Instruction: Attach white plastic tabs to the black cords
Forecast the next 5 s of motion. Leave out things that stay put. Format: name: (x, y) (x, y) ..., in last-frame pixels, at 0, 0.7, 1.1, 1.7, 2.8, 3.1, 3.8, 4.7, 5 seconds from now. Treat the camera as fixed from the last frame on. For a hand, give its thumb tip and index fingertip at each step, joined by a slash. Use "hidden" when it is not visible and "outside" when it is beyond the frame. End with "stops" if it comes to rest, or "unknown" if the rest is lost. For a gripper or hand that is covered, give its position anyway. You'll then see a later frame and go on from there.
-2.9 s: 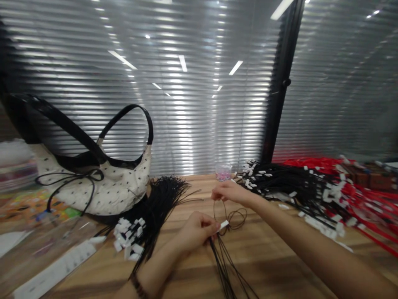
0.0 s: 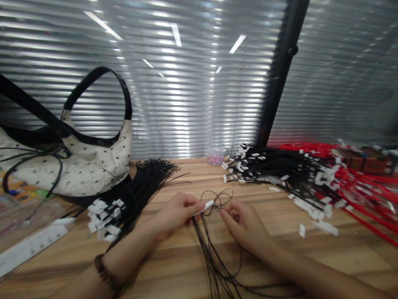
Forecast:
bunch of black cords with white tabs: (201, 224) (202, 226) (202, 229) (201, 225) (208, 233) (204, 227) (205, 226) (203, 226) (203, 224)
left hand: (209, 204)/(203, 218) (211, 209)/(206, 220) (210, 212)/(206, 222) (209, 206)/(204, 219) (218, 216)/(212, 228) (214, 207)/(207, 222) (213, 208)/(208, 222) (211, 205)/(205, 218) (211, 204)/(206, 219)
right hand: (222, 212)/(225, 220) (221, 216)/(223, 225) (224, 221)/(221, 226) (221, 216)/(219, 221) (223, 193)/(215, 177) (216, 217)/(212, 222) (215, 234)/(213, 237) (335, 216)/(316, 219) (221, 205)/(223, 219)

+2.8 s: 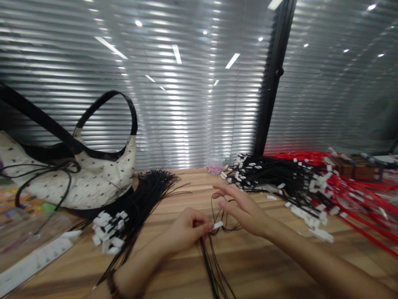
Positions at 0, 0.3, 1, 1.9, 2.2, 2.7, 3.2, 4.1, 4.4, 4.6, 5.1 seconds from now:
bunch of black cords with white tabs: (208, 242) (204, 237) (205, 236) (204, 234) (203, 233) stops
left hand: (218, 225)/(212, 238) (214, 217)/(208, 232) (213, 218)/(208, 232) (211, 214)/(205, 228) (211, 214)/(206, 228) (211, 214)/(208, 226) (211, 214)/(208, 227) (211, 212)/(207, 225) stops
right hand: (221, 202)/(214, 187) (216, 226)/(212, 231) (215, 244)/(213, 247) (310, 218)/(295, 222) (220, 215)/(223, 228) (220, 229)/(223, 245) (220, 227)/(222, 242) (222, 220)/(223, 232) (224, 220)/(224, 232) (224, 220)/(224, 230) (224, 217)/(222, 226)

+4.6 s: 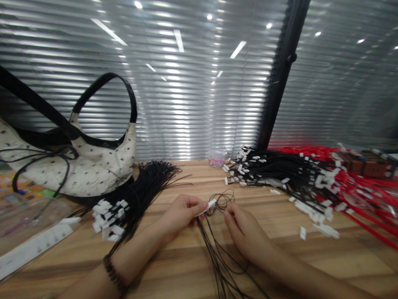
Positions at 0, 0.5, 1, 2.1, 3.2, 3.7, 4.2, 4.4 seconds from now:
left hand: (213, 204)/(208, 217) (211, 202)/(208, 215) (213, 203)/(209, 215) (212, 213)/(209, 224) stops
right hand: (226, 212)/(226, 222) (226, 209)/(224, 218) (227, 208)/(225, 218) (226, 224)/(223, 231) (224, 220)/(222, 228) (225, 220)/(221, 225) (225, 219)/(222, 226) (225, 219)/(224, 228)

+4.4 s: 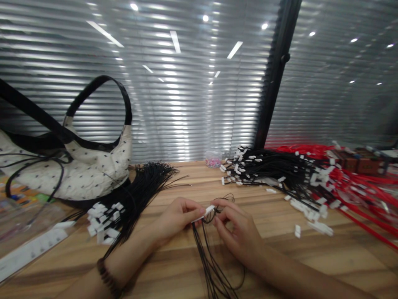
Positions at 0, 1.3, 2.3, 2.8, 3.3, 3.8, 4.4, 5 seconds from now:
right hand: (220, 219)/(219, 228) (219, 220)/(217, 227) (219, 215)/(217, 220) (223, 216)/(225, 229) (224, 214)/(225, 225) (223, 215)/(224, 226) (223, 215)/(226, 227) (219, 220)/(212, 219)

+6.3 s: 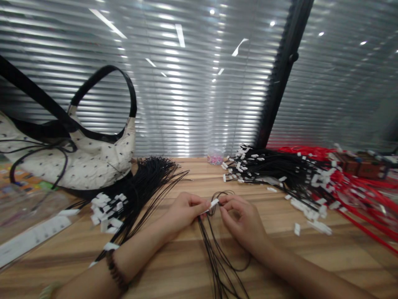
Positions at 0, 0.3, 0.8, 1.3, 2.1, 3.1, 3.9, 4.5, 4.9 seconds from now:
bunch of black cords with white tabs: (206, 223) (206, 224) (206, 221) (200, 205) (202, 225) (205, 231) (202, 229) (208, 227) (206, 222)
left hand: (215, 204)/(208, 219) (216, 207)/(211, 219) (215, 205)/(212, 217) (195, 183)/(196, 187) (212, 211)/(204, 224) (212, 211)/(204, 222) (213, 212)/(204, 223) (214, 210)/(205, 222) (215, 205)/(206, 219)
right hand: (224, 208)/(222, 216) (223, 210)/(223, 219) (222, 208)/(220, 214) (225, 220)/(225, 220) (206, 183)/(205, 187) outside (272, 272)/(263, 274) (345, 223)/(312, 227) (225, 204)/(230, 210)

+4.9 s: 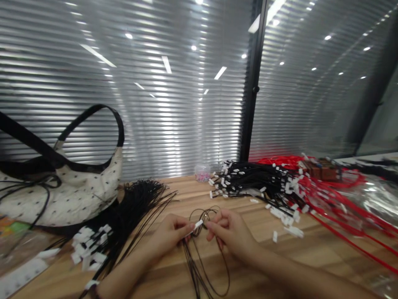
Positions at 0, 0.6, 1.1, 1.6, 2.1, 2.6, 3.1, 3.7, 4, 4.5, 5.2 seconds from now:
bunch of black cords with white tabs: (192, 243) (193, 245) (194, 246) (192, 248) (194, 248) (192, 240) (185, 227) (185, 245) (188, 243) (190, 239) (192, 237)
left hand: (200, 225)/(193, 240) (201, 228)/(199, 239) (201, 229)/(200, 240) (200, 232)/(198, 245) (202, 231)/(197, 248) (198, 222)/(194, 237) (183, 204)/(186, 212) (195, 228)/(193, 240) (197, 223)/(194, 236) (198, 221)/(197, 231) (195, 217)/(195, 231)
right hand: (207, 223)/(214, 228) (207, 230)/(209, 237) (208, 230)/(210, 238) (208, 233)/(207, 241) (208, 230)/(205, 235) (209, 232)/(206, 234) (208, 230)/(209, 230) (190, 208)/(187, 202) (190, 248)/(191, 263) (186, 241)/(191, 255) (186, 234)/(188, 254)

